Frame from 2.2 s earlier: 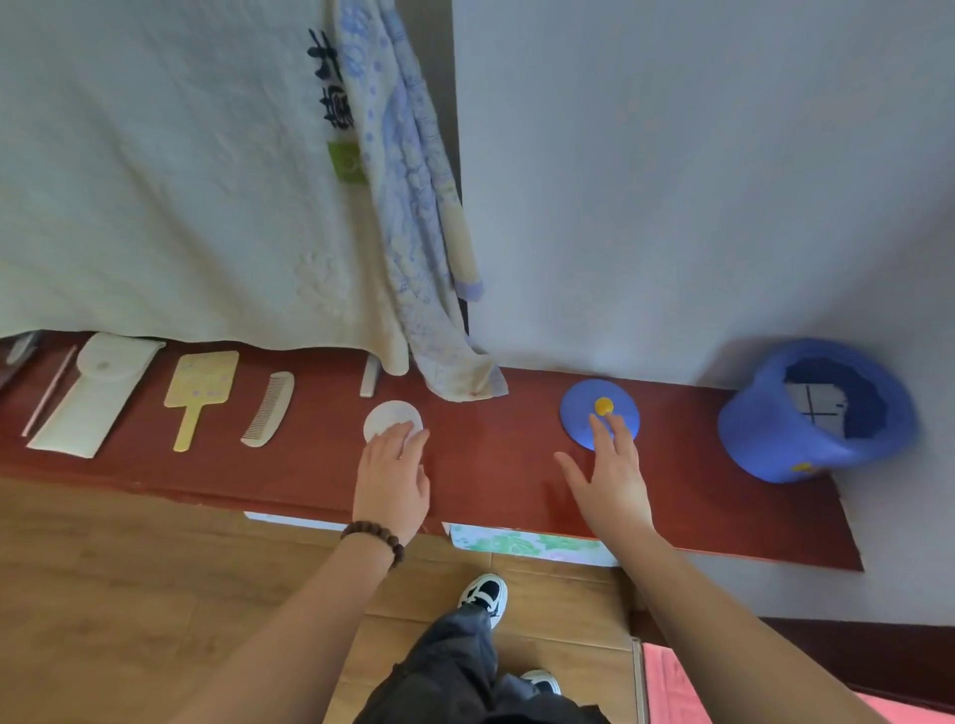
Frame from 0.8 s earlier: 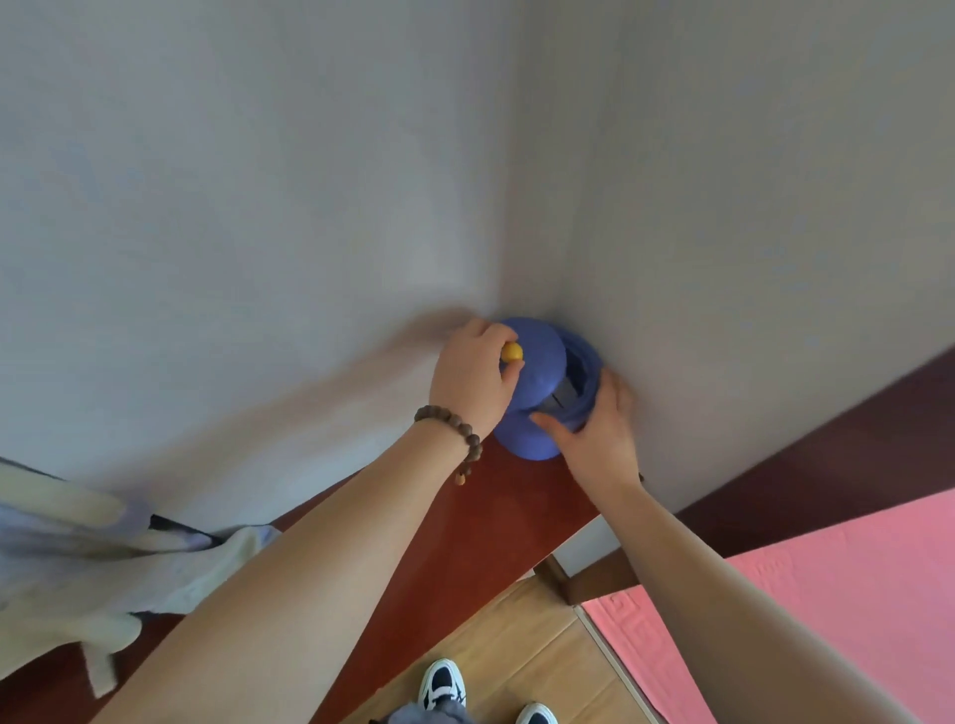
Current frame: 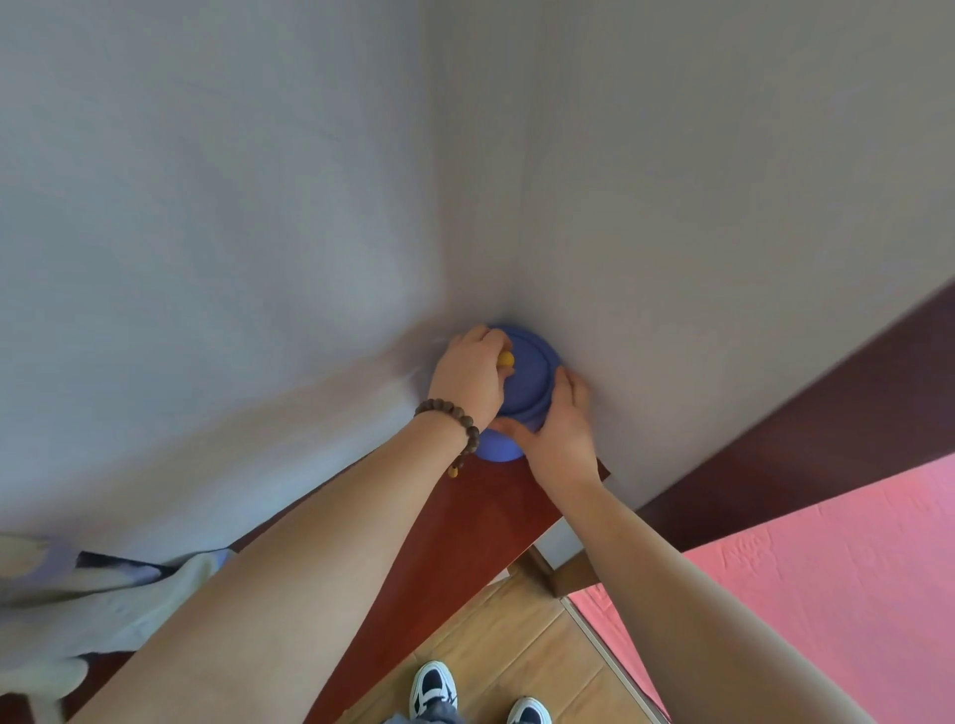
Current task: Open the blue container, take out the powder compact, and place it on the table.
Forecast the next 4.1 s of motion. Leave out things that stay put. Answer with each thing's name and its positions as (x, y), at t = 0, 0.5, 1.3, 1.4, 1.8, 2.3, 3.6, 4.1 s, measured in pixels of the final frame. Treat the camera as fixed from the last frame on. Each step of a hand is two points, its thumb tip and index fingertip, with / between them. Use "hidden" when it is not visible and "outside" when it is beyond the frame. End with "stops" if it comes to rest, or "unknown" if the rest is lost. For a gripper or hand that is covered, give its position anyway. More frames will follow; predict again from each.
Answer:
left hand: (500, 362)/(504, 349) (473, 403)/(443, 363) outside outside outside outside outside outside
right hand: (492, 417)/(555, 366) (506, 428)/(555, 373) outside/(247, 662) outside/(213, 695) outside outside outside outside

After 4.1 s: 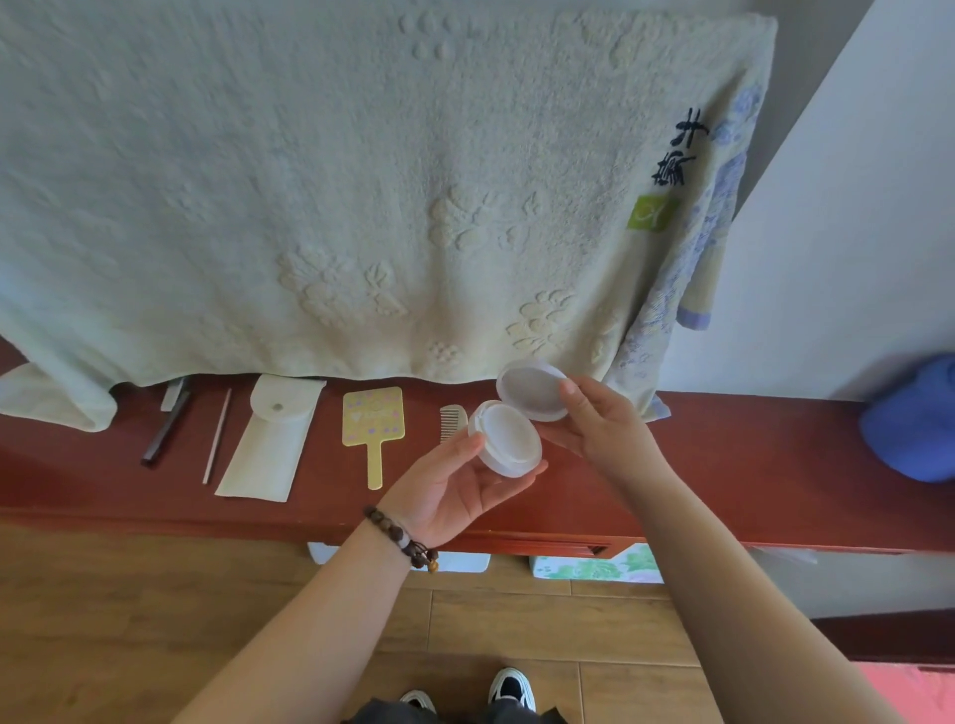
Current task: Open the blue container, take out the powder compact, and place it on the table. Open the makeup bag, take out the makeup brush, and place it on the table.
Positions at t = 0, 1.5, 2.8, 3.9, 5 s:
white round powder compact: (516, 422) (530, 443) (506, 431) stops
cream comb: (452, 422) (452, 422) (437, 446) (443, 432) (443, 432)
yellow hand mirror: (373, 424) (373, 424) (366, 426) (353, 411) (263, 421)
left hand: (498, 436)/(520, 415) (440, 488)/(423, 448) (373, 518)/(383, 466) (282, 480)/(278, 437) (163, 466)/(179, 425)
right hand: (563, 381)/(539, 383) (512, 477)/(546, 441) (392, 500)/(434, 460) (341, 483)/(366, 440) (237, 475)/(282, 430)

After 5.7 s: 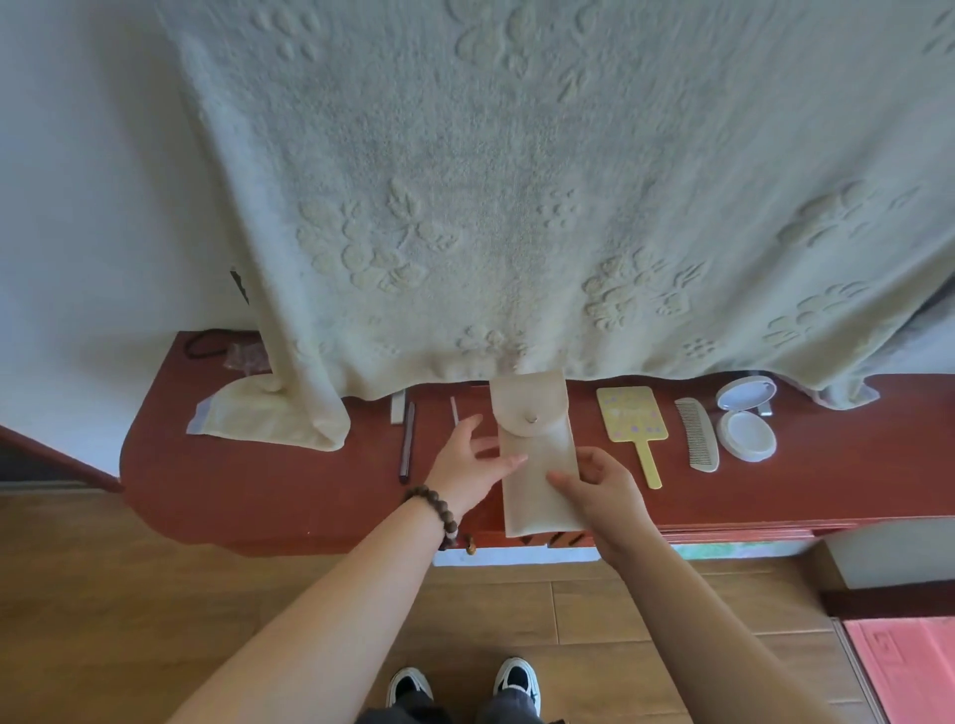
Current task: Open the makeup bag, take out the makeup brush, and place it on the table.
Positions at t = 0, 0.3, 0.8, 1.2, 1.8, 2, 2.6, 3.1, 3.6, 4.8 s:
cream makeup brush pouch: (537, 454) (534, 460) (534, 495) (525, 481) (551, 470) (542, 464) (523, 472) (503, 494) (474, 497) (493, 483)
makeup brush in clear sleeve: hidden hidden hidden hidden hidden hidden (579, 375) (609, 357) (607, 450) (630, 515)
left hand: (528, 453)/(486, 413) (532, 449)/(512, 397) (537, 480)/(542, 429) (530, 461)/(534, 408) (551, 482)/(546, 413) (543, 472)/(533, 403) (524, 481)/(515, 419) (503, 500)/(496, 441) (476, 508)/(463, 464) (490, 492)/(483, 440)
right hand: (549, 471)/(559, 460) (577, 450)/(598, 402) (596, 412)/(577, 405) (595, 383)/(573, 382) (621, 332)/(613, 337) (570, 389)/(582, 361) (570, 341)/(575, 341) (615, 309)/(618, 317) (585, 420)/(592, 421) (516, 389)/(524, 398)

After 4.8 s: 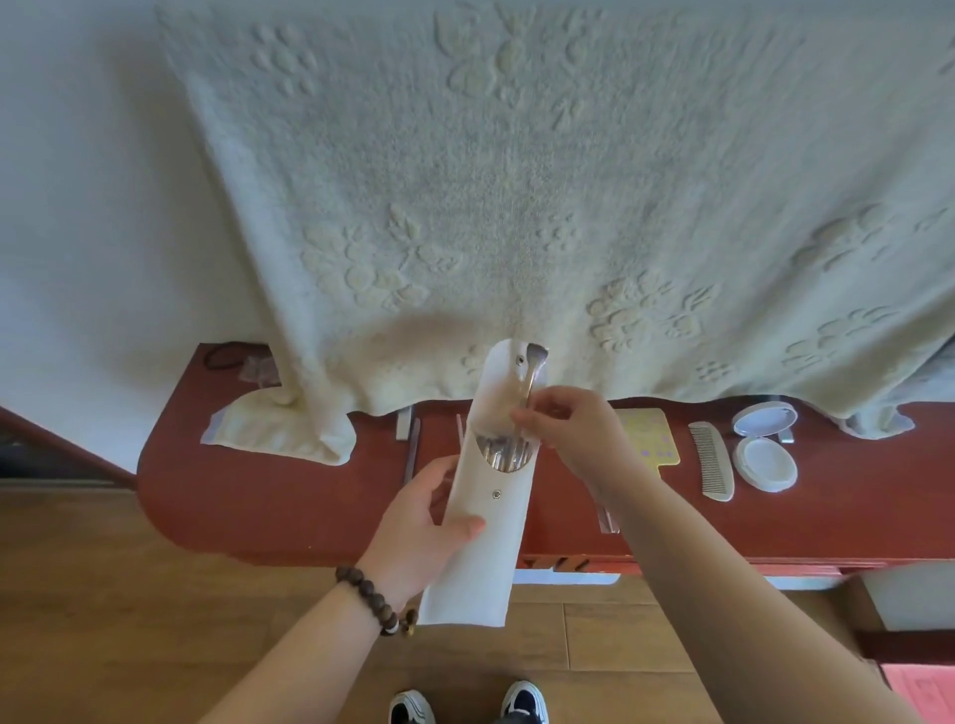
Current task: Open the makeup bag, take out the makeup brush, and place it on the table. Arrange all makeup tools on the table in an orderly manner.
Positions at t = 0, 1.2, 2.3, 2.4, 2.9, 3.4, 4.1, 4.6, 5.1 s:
cream makeup brush pouch: (488, 508) (452, 522) (492, 490) (491, 490) (497, 490) (497, 474) (533, 470) stops
makeup brush in clear sleeve: (525, 403) (579, 471) (564, 473) stops
left hand: (484, 517)/(479, 463) (457, 534)/(444, 487) (480, 455)/(486, 425) (476, 451)/(481, 425) (482, 455)/(488, 438) (487, 460)/(481, 425) (458, 486)/(444, 450) (440, 490)/(433, 449) (414, 501)/(406, 460)
right hand: (514, 412)/(523, 421) (571, 454)/(591, 458) (507, 406)/(495, 400) (505, 406)/(491, 402) (513, 427)/(488, 424) (536, 436)/(550, 375) (546, 479)/(550, 477) (495, 527)/(511, 468) (453, 484)/(470, 456)

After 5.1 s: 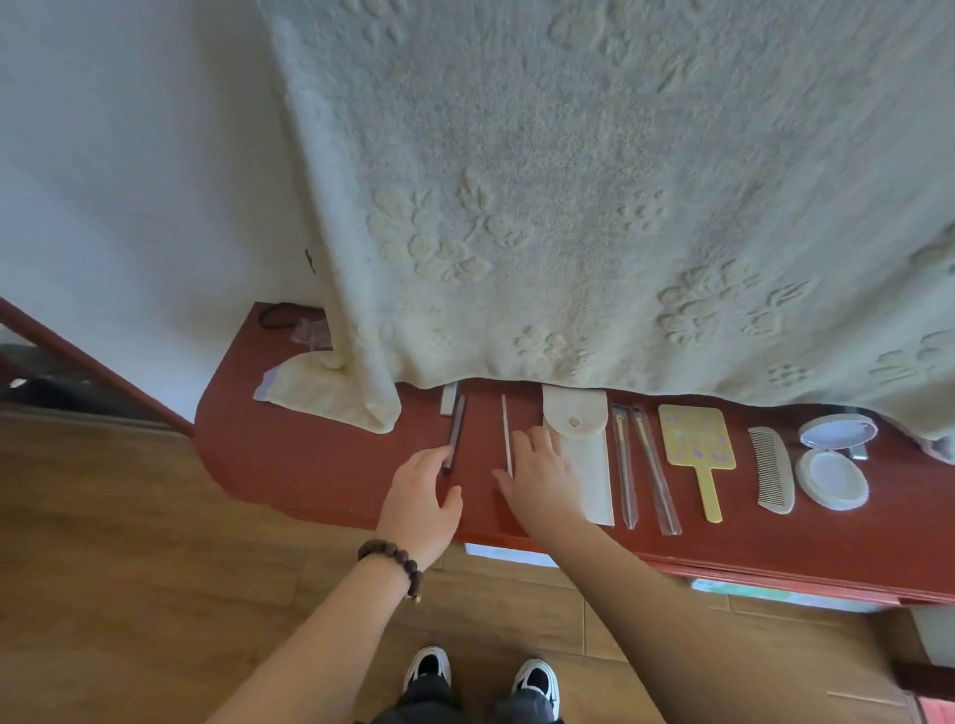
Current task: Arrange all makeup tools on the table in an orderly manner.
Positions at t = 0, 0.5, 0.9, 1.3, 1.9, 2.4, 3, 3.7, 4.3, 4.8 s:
slim pale pink makeup pencil: (507, 437) (483, 429) (456, 439) (467, 456) (472, 489) (477, 488) (504, 456) (504, 452) (490, 469) (490, 469)
small pale pink pencil cap: hidden hidden hidden hidden hidden (544, 421) (529, 463) (536, 468) (532, 467) (532, 460)
dark makeup pencil: (455, 431) (455, 431) (455, 431) (455, 431) (455, 431) (455, 431) (455, 431) (455, 431) (460, 422) (469, 462)
left hand: (457, 478)/(451, 437) (409, 468)/(408, 429) (444, 424)/(444, 412) (481, 436)/(480, 432) (502, 456)/(502, 456) (496, 468)/(492, 465) (519, 444)/(506, 446) (517, 441)/(500, 435) (459, 439)/(448, 431) (469, 476)/(479, 473)
right hand: (496, 465)/(514, 438) (504, 467)/(499, 462) (460, 466)/(466, 466) (471, 482)/(478, 482) (509, 403)/(499, 412) (547, 403)/(541, 406) (528, 441)/(530, 438) (530, 445)/(535, 438) (530, 452)/(522, 448) (488, 417)/(476, 404)

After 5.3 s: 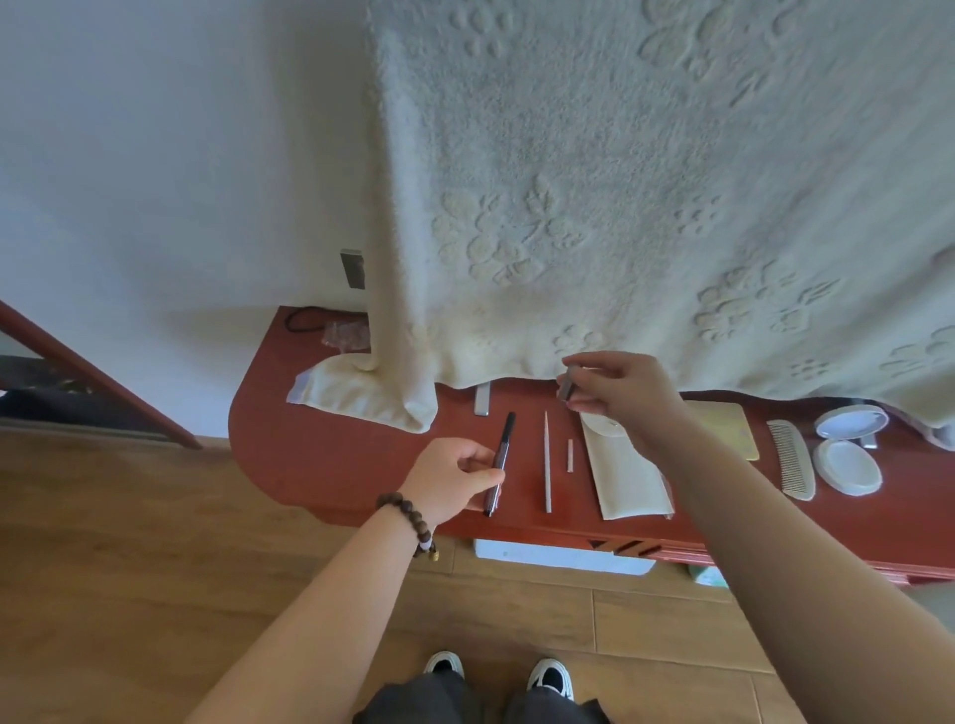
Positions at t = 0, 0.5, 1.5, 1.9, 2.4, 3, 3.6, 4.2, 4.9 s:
cream makeup brush pouch: (624, 463) (624, 463) (624, 463) (624, 463) (614, 441) (615, 449) (615, 449) (612, 442) (596, 447)
slim pale pink makeup pencil: (548, 463) (548, 463) (548, 463) (548, 463) (548, 463) (554, 434) (553, 431) (551, 454) (551, 454)
dark makeup pencil: (500, 464) (491, 443) (494, 447) (497, 428) (497, 428) (497, 428) (509, 421) stops
small dark pencil cap: (567, 385) (526, 434) (516, 441) (516, 441) (516, 441) (514, 439) (524, 431) stops
left hand: (499, 475)/(501, 470) (504, 449)/(485, 456) (499, 439)/(480, 432) (533, 490)/(520, 432) (542, 492)/(520, 434) (529, 496)/(517, 441) (532, 479)/(528, 431) (541, 483)/(528, 431) (539, 487)/(526, 434)
right hand: (570, 374)/(562, 366) (525, 424)/(528, 420) (524, 419)/(532, 407) (584, 475)/(599, 433) (567, 470)/(590, 434) (539, 483)/(545, 444) (536, 470)/(548, 436) (588, 464)/(603, 422) (579, 481)/(598, 438)

